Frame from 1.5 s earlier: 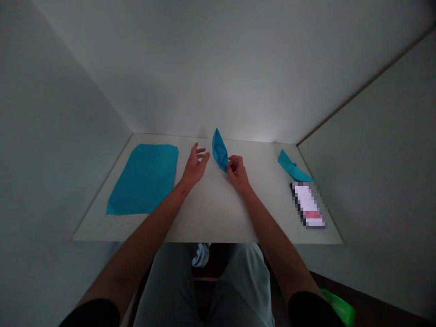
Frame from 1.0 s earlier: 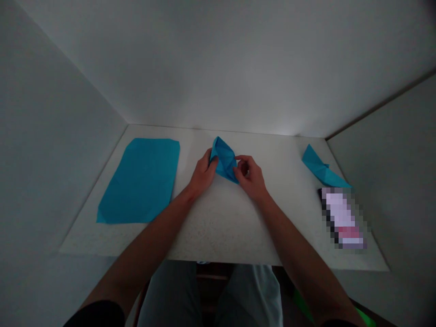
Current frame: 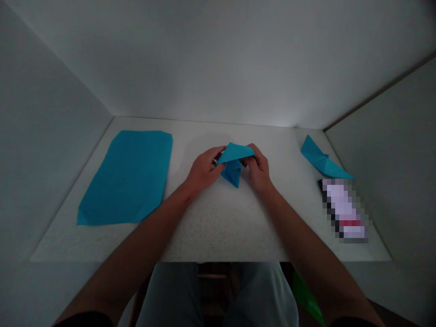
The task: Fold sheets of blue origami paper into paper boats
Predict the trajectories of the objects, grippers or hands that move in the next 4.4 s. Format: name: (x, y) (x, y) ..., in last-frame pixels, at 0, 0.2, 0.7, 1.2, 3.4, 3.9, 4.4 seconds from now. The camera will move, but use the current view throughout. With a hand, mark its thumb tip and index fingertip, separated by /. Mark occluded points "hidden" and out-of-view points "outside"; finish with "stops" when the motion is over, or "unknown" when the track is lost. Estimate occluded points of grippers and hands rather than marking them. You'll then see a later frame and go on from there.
blue origami paper: (234, 161) (230, 152) (234, 172) (230, 171) (222, 167) (237, 162) (232, 147)
left hand: (222, 162)/(229, 146) (217, 151)/(219, 145) (234, 174)/(227, 141) (223, 155)/(224, 147) unknown
right hand: (242, 154)/(242, 161) (242, 159)/(245, 168) (251, 154)/(258, 166) (240, 151)/(244, 152) (235, 162)/(229, 151) (239, 156)/(234, 149) (237, 160)/(229, 153)

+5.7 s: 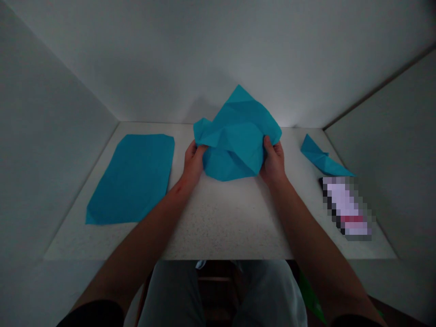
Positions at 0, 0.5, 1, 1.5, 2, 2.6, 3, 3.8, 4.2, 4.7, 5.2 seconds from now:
blue origami paper: (238, 137) (230, 144) (230, 149) (224, 146) (202, 168) (209, 169) (211, 173) (218, 190) (235, 218) (93, 113) (119, 174)
left hand: (207, 140)/(208, 141) (219, 149)/(224, 143) (215, 154)/(222, 147) (202, 148)/(211, 148) (166, 183)/(146, 177) (203, 206)/(198, 196) (208, 200)/(205, 186) (247, 240)/(228, 196) (223, 262)/(236, 248) outside (140, 214)/(146, 192)
right hand: (264, 136)/(259, 130) (240, 155)/(236, 150) (251, 142)/(248, 141) (257, 139)/(256, 136) (242, 150)/(248, 154) (242, 151)/(243, 148) (247, 156)/(250, 141) (243, 158)/(238, 146) (254, 147)/(248, 139) (261, 143)/(257, 140) (250, 147)/(246, 146)

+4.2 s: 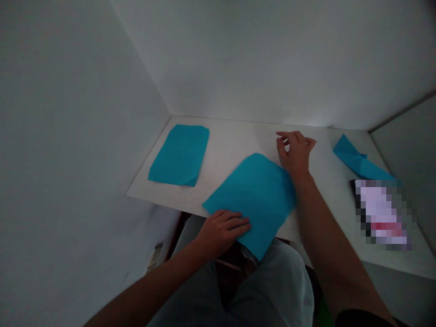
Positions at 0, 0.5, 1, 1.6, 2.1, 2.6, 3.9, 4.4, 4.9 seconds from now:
blue origami paper: (253, 201) (166, 105) (167, 153) stops
blue origami paper: (360, 163) (360, 163) (360, 163) (357, 161) (316, 128) (247, 145) (257, 161) stops
left hand: (238, 228)/(250, 221) (114, 116)/(125, 118) (181, 179)/(185, 167) (344, 172)/(369, 162) (304, 140)/(303, 137) (251, 157)/(249, 148) (256, 160)/(252, 146) (251, 149)/(250, 144) (252, 151)/(254, 137)
right hand: (279, 139)/(274, 134) (287, 137)/(284, 135) (275, 140)/(271, 140) (261, 147)/(260, 149) unknown

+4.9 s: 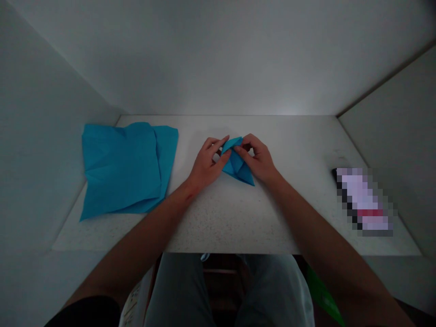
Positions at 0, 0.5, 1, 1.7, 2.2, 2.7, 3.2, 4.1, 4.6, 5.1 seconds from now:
blue origami paper: (237, 162) (235, 146) (238, 145) (241, 142) (238, 152) (232, 155) (226, 157) (229, 150) (233, 143) (232, 140)
left hand: (231, 154)/(231, 136) (227, 148)/(223, 131) (230, 154)/(225, 135) (222, 146)/(227, 133) (234, 163)/(234, 142) (224, 156)/(223, 143) (226, 150)/(222, 144) (191, 131)/(195, 141) (220, 142)/(208, 135) (210, 136)/(213, 146)
right hand: (234, 148)/(238, 150) (252, 135)/(252, 142) (263, 130)/(256, 142) (267, 122)/(267, 139) (258, 131)/(252, 143) (235, 146)/(234, 141) (229, 156)/(228, 156) (244, 138)/(242, 139) (243, 138)/(241, 137) (251, 134)/(249, 131)

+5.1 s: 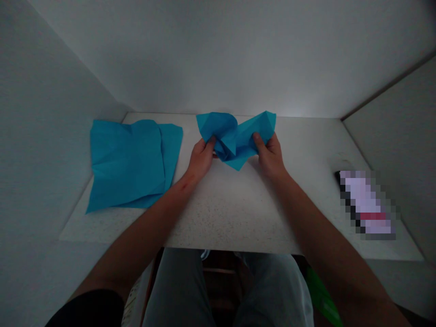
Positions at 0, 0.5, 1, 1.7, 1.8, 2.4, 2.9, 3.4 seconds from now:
blue origami paper: (236, 139) (228, 149) (232, 134) (235, 135) (235, 130) (238, 151) (240, 166) (245, 169)
left hand: (214, 135)/(217, 145) (211, 134)/(215, 133) (207, 128)/(209, 138) (213, 126)/(222, 129) (209, 124)/(218, 127) (189, 121)/(181, 120) (236, 170)/(239, 151) (231, 213)/(244, 167)
right hand: (255, 133)/(253, 131) (231, 164)/(234, 156) (250, 139)/(245, 140) (256, 133)/(245, 128) (262, 131)/(249, 125) (271, 139)/(268, 141) (260, 141)/(256, 132) (251, 145)/(251, 133)

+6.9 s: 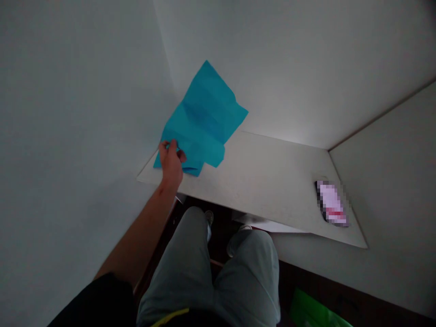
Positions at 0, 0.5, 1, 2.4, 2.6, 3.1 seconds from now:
blue origami paper: (201, 120) (235, 174) (239, 182) (246, 172) (246, 171) (239, 159)
left hand: (174, 135)/(170, 143) (220, 192)/(207, 185) (231, 192)/(237, 184) (241, 157)/(236, 140) (239, 155)/(231, 140) (233, 137)/(228, 138)

